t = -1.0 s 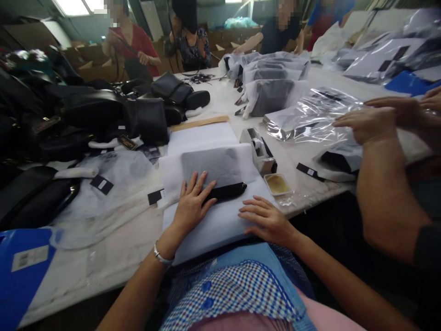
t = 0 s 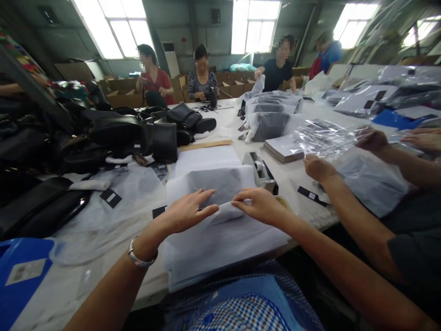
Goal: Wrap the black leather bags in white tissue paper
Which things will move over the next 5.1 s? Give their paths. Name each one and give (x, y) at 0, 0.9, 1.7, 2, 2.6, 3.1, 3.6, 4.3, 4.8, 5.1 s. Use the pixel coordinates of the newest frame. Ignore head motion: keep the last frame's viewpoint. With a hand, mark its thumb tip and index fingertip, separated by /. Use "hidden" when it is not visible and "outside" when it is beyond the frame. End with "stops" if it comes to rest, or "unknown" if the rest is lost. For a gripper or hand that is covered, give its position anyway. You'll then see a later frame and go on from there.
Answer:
white tissue paper sheet: (215, 207) (216, 196) (215, 193) (212, 194) (213, 190) stops
strip of clear tape: hidden hidden hidden hidden hidden hidden hidden (268, 185) (277, 188) (275, 184)
left hand: (216, 208)/(215, 192) (199, 202)/(207, 200) (202, 189)/(209, 179) (227, 213)/(233, 207) (206, 195)/(207, 181) (211, 197)/(218, 185) stops
right hand: (234, 203)/(233, 205) (231, 194)/(229, 195) (225, 187)/(230, 187) (226, 187)/(231, 187) (226, 182)/(230, 178) (243, 172)/(241, 166) (272, 174)/(271, 178) (276, 185)/(276, 187) (282, 190)/(280, 190) (286, 187)/(275, 185)

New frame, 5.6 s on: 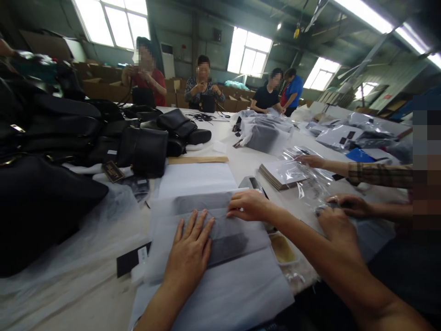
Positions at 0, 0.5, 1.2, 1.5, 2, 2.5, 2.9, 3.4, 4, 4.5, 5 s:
black leather bag: (208, 229) (212, 228) (212, 233) (211, 231) (210, 233) (205, 236) (190, 241) (186, 244) (207, 238) (212, 232) (212, 178)
white tissue paper sheet: (207, 229) (210, 228) (210, 234) (209, 232) (209, 234) (203, 237) (187, 243) (183, 246) (206, 240) (214, 230) (211, 176)
strip of clear tape: hidden hidden (269, 204) (275, 222) (282, 229) (248, 225) (188, 216) (186, 213) hidden hidden hidden
left hand: (207, 239)/(214, 219) (207, 238)/(214, 218) (207, 238)/(213, 219) (208, 238)/(213, 219) (208, 238)/(213, 218) (185, 220)/(196, 204) (182, 214)/(184, 195) (181, 216)/(182, 195) (183, 206)/(188, 190) (211, 211)/(211, 193) (174, 197)/(165, 178)
right hand: (229, 214)/(232, 214) (242, 192)/(245, 188) (276, 208)/(273, 210) (285, 227)/(280, 226) (286, 230)/(281, 230) (263, 237)/(254, 233) (191, 224)/(199, 220) (188, 221)/(193, 205) (220, 208)/(216, 200) (237, 250)/(215, 231) (225, 177)/(222, 166)

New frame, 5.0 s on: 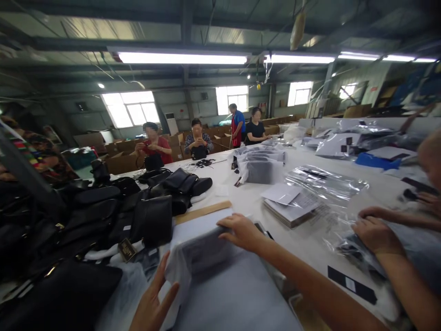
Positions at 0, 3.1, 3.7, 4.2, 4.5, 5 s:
black leather bag: (205, 250) (252, 167) stops
white tissue paper sheet: (203, 250) (251, 166) stops
black leather bag: (65, 299) (65, 299) (65, 299) (86, 321) (99, 315) (126, 325)
right hand: (221, 241)/(217, 228) (240, 189)/(239, 187) unknown

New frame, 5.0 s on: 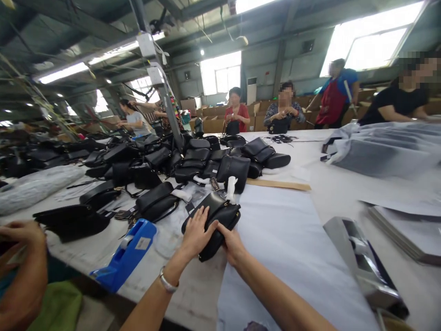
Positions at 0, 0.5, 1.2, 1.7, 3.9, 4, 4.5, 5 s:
black leather bag: (212, 223) (272, 206) (296, 247) (296, 247) hidden hidden (284, 242) (282, 238)
right hand: (217, 222)/(218, 217) (283, 229)/(278, 200) (306, 266)/(283, 247) (282, 277)/(268, 261) unknown

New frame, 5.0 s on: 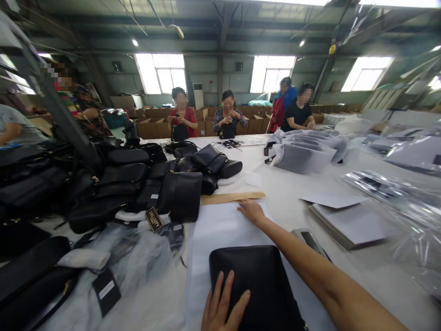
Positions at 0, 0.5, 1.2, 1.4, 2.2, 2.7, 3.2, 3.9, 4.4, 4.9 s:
black leather bag: (255, 291) (258, 294) (258, 294) (258, 296) (259, 297) (263, 311) (268, 323) (264, 325) (265, 325) (266, 319)
white tissue paper sheet: (234, 244) (239, 246) (238, 243) (239, 243) (241, 241) (251, 256) outside outside outside outside
left hand: (231, 308)/(248, 293) outside/(245, 291) outside/(244, 292) outside/(245, 291) outside/(244, 292) (233, 302)/(234, 268) (229, 232)/(233, 230) outside/(249, 328) outside/(246, 306) outside
right hand: (239, 207)/(239, 205) (249, 202)/(251, 200) (252, 202)/(253, 203) (252, 202)/(253, 201) (254, 195)/(253, 196) (259, 202)/(256, 202) (311, 271)/(300, 267) (292, 321)/(268, 310) outside/(284, 327) outside

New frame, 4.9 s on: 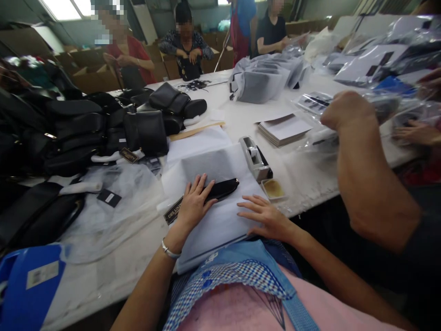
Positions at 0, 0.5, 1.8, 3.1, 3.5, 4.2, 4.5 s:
white tissue paper sheet: (212, 195) (215, 196) (213, 198) (206, 180) stops
left hand: (215, 199)/(214, 182) (214, 199)/(214, 181) (213, 199)/(213, 182) (205, 183)/(207, 183) (206, 181)/(207, 175) (204, 219)/(199, 180) (186, 205)/(186, 182)
right hand: (247, 231)/(238, 215) (265, 195)/(270, 187) (247, 229)/(243, 223) (223, 164)/(224, 167) (214, 174)/(210, 170) (214, 167)/(212, 167) (213, 167)/(212, 167)

